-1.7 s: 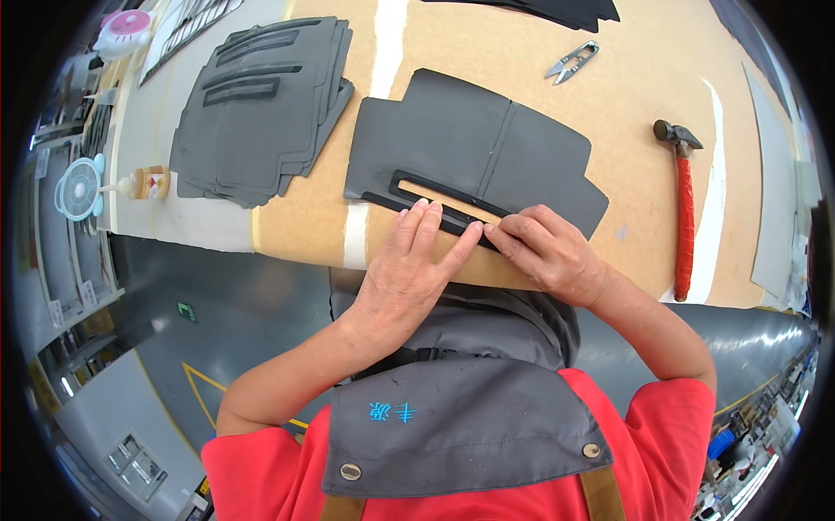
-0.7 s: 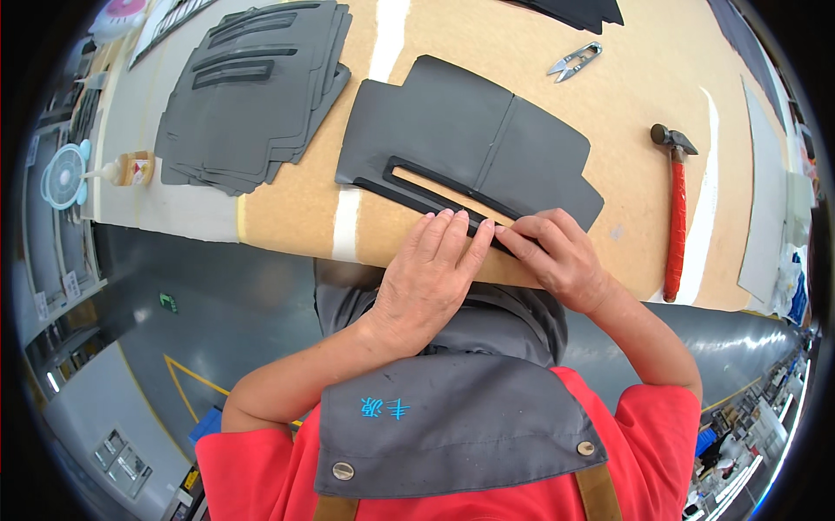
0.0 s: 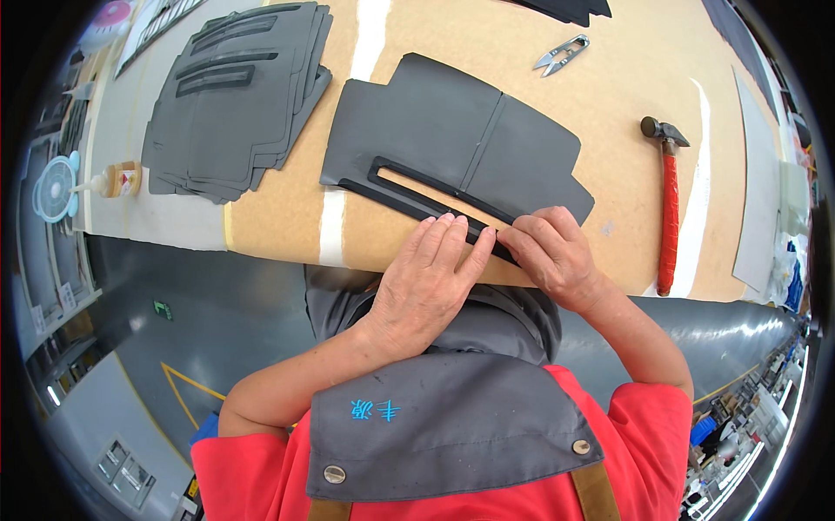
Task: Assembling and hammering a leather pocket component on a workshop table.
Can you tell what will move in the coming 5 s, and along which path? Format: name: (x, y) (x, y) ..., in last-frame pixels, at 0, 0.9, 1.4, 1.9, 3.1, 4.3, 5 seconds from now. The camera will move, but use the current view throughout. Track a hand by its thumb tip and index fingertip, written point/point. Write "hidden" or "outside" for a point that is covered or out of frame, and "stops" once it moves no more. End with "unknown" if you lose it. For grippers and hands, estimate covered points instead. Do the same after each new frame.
red-handled hammer: (671, 190) (671, 190) (671, 190) (671, 190) (641, 211) (561, 229) (555, 206)
gray and black leather panel with open slot: (463, 148) (464, 147) (465, 149) (464, 151) (476, 152) (483, 140) (478, 148)
left hand: (452, 268)/(489, 229) (463, 272)/(495, 233) (466, 275)/(492, 236) (461, 276)/(489, 236) (454, 272)/(489, 236) (476, 275)/(480, 222) (473, 288)/(479, 233)
right hand: (514, 247)/(506, 231) (514, 246)/(513, 239) (523, 255)/(517, 241) (532, 277)/(516, 248) (630, 241)/(648, 220) (580, 252)/(568, 217) (579, 234)/(558, 188)

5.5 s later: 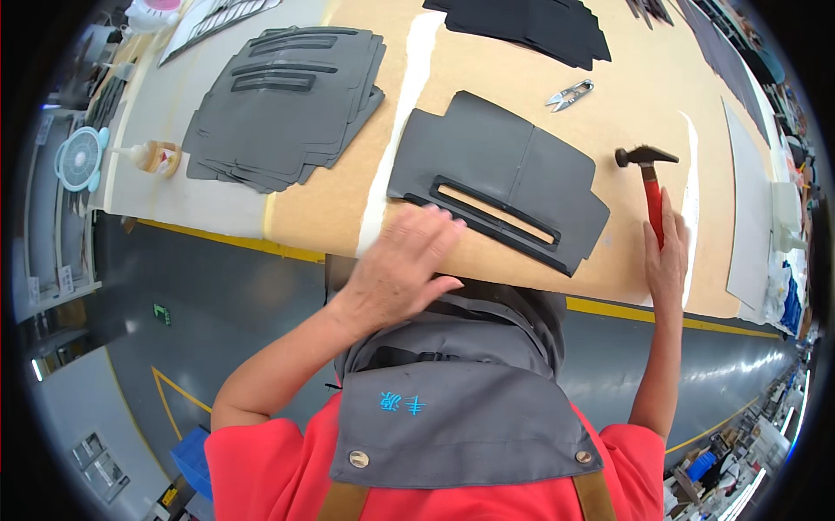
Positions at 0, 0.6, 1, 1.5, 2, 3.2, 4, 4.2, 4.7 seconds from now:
gray and black leather panel with open slot: (504, 180) (507, 217) (510, 33) (509, 24) (514, 17) stops
gray leather panel with black-bordered slit: (256, 120) (256, 120) (256, 120) (256, 120) (256, 120) (298, 151) (507, 226) (500, 227) (500, 227)
left hand: (454, 288)/(463, 229) (378, 199)/(378, 182) (423, 2)/outside outside outside (281, 44)/(273, 72) (464, 217)/(469, 174) (464, 208)/(467, 163) (467, 215)/(468, 163)
right hand: (645, 232)/(663, 192) (608, 233)/(611, 209) (585, 25)/(578, 25) (574, 16)/(571, 19) (541, 17)/(542, 7) (361, 115)/(374, 101) (489, 152)/(495, 150) (488, 155)/(489, 150) (497, 170)/(484, 149)

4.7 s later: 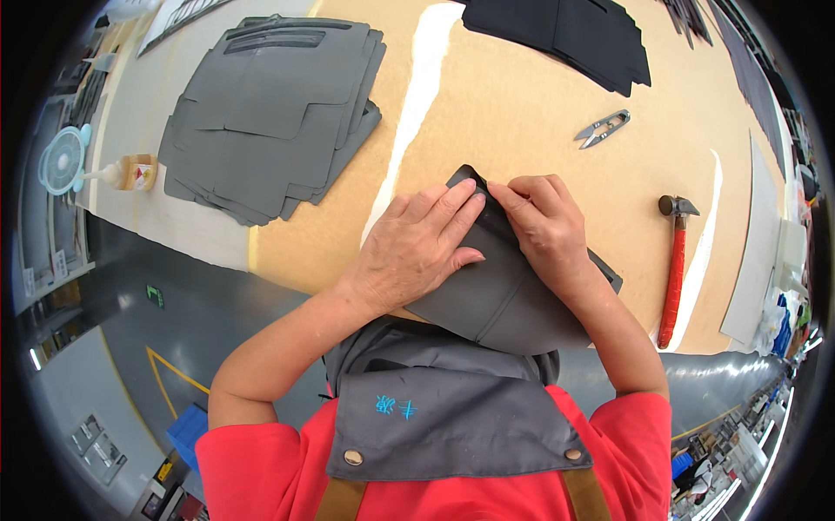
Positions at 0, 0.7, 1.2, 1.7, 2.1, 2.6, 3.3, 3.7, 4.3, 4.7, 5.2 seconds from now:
gray leather panel with black-bordered slit: (505, 271) (498, 267) (488, 263) (480, 266) (479, 268) (477, 262) (487, 266) (467, 265) stops
left hand: (471, 256)/(479, 200) (460, 253)/(463, 193) (465, 220)/(459, 166) (472, 231)/(463, 175) (473, 239)/(466, 183) (467, 237)/(470, 188) (495, 252)/(494, 196) (499, 263)/(502, 213) (503, 266)/(513, 220) (516, 276)/(520, 227) unknown
right hand: (510, 208)/(499, 185) (486, 200)/(472, 165) (502, 211)/(480, 179) (500, 210)/(480, 188) (513, 222)/(486, 194) (500, 211)/(481, 194) (517, 232)/(508, 200) (531, 242)/(518, 216) (543, 253)/(532, 224) (551, 259)/(541, 231) (553, 266)/(543, 248)

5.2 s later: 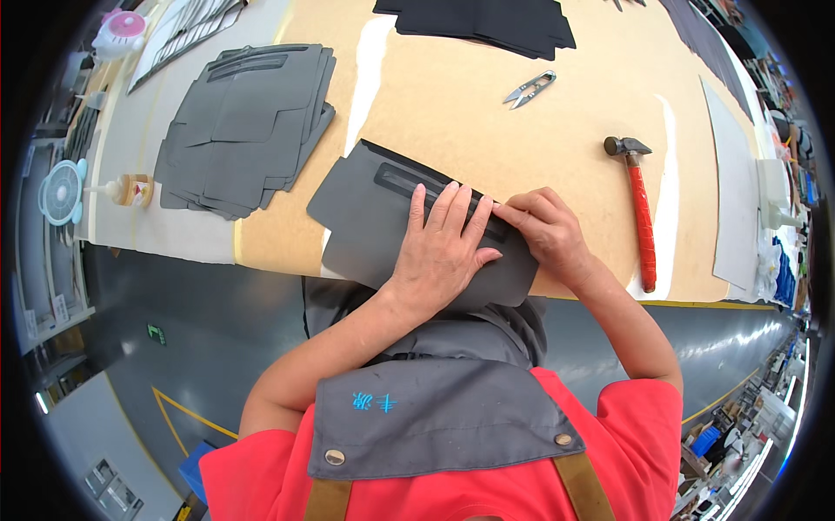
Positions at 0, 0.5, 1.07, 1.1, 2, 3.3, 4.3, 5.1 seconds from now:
gray leather panel with black-bordered slit: (425, 232) (427, 235) (423, 236) (423, 235) (466, 196) (460, 191) (469, 206) (479, 194)
metal thread snips: (531, 89) (531, 89) (531, 89) (531, 89) (534, 98) (467, 197) (514, 157) (496, 175)
right hand: (515, 225)/(499, 206) (533, 232)/(523, 209) (540, 242)/(527, 221) (540, 241)/(527, 220) (537, 100)/(531, 105) (475, 209)/(476, 176) (484, 162)/(491, 158) (473, 167)/(484, 181)

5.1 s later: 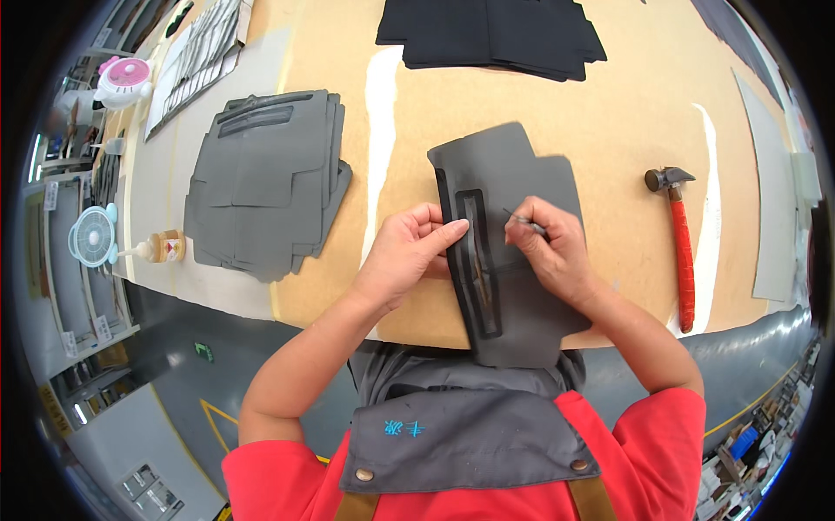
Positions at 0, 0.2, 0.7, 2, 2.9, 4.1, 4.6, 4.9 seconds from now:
metal thread snips: (528, 224) (531, 217) (528, 210) (506, 271) (506, 266) (507, 266) (528, 267) (526, 228)
left hand: (462, 220)/(462, 226) (455, 242)/(455, 246) (464, 252)/(470, 245) (459, 254)/(471, 240) (468, 254)/(478, 245) (473, 256)/(485, 242) (459, 254)/(471, 247) (456, 269)/(471, 279)
right hand: (503, 222)/(517, 232) (504, 220)/(519, 224) (503, 218)/(512, 224) (523, 273)/(512, 282) (522, 267)/(512, 271) (523, 271)/(517, 275) (539, 273)/(534, 261) (542, 241)/(531, 232)

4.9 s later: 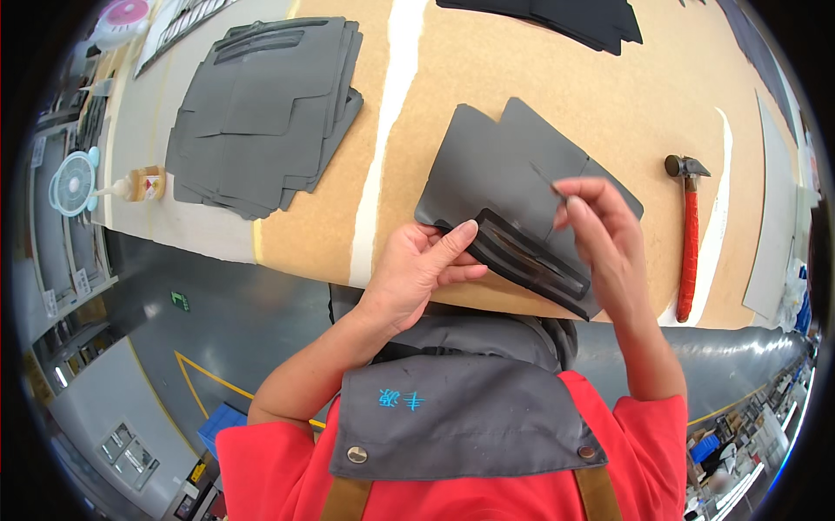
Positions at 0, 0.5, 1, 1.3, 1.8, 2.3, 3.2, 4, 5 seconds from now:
gray leather panel with black-bordered slit: (528, 208) (554, 219) (555, 212) (552, 215) (544, 214) (539, 211) hidden (532, 213) (535, 215)
metal thread snips: (553, 186) (528, 283) (531, 281) (528, 281) (525, 280) (517, 278) stops
left hand: (469, 220)/(482, 234) (485, 244)/(501, 251) (491, 258)/(504, 256) (495, 264)/(501, 263) (490, 268)/(490, 264) (485, 268)/(488, 266) unknown
right hand: (567, 204)/(553, 192) (546, 298)/(527, 289) (547, 296)/(529, 288) (547, 294)/(529, 287) (542, 291)/(527, 286) (534, 289)/(519, 286) stops

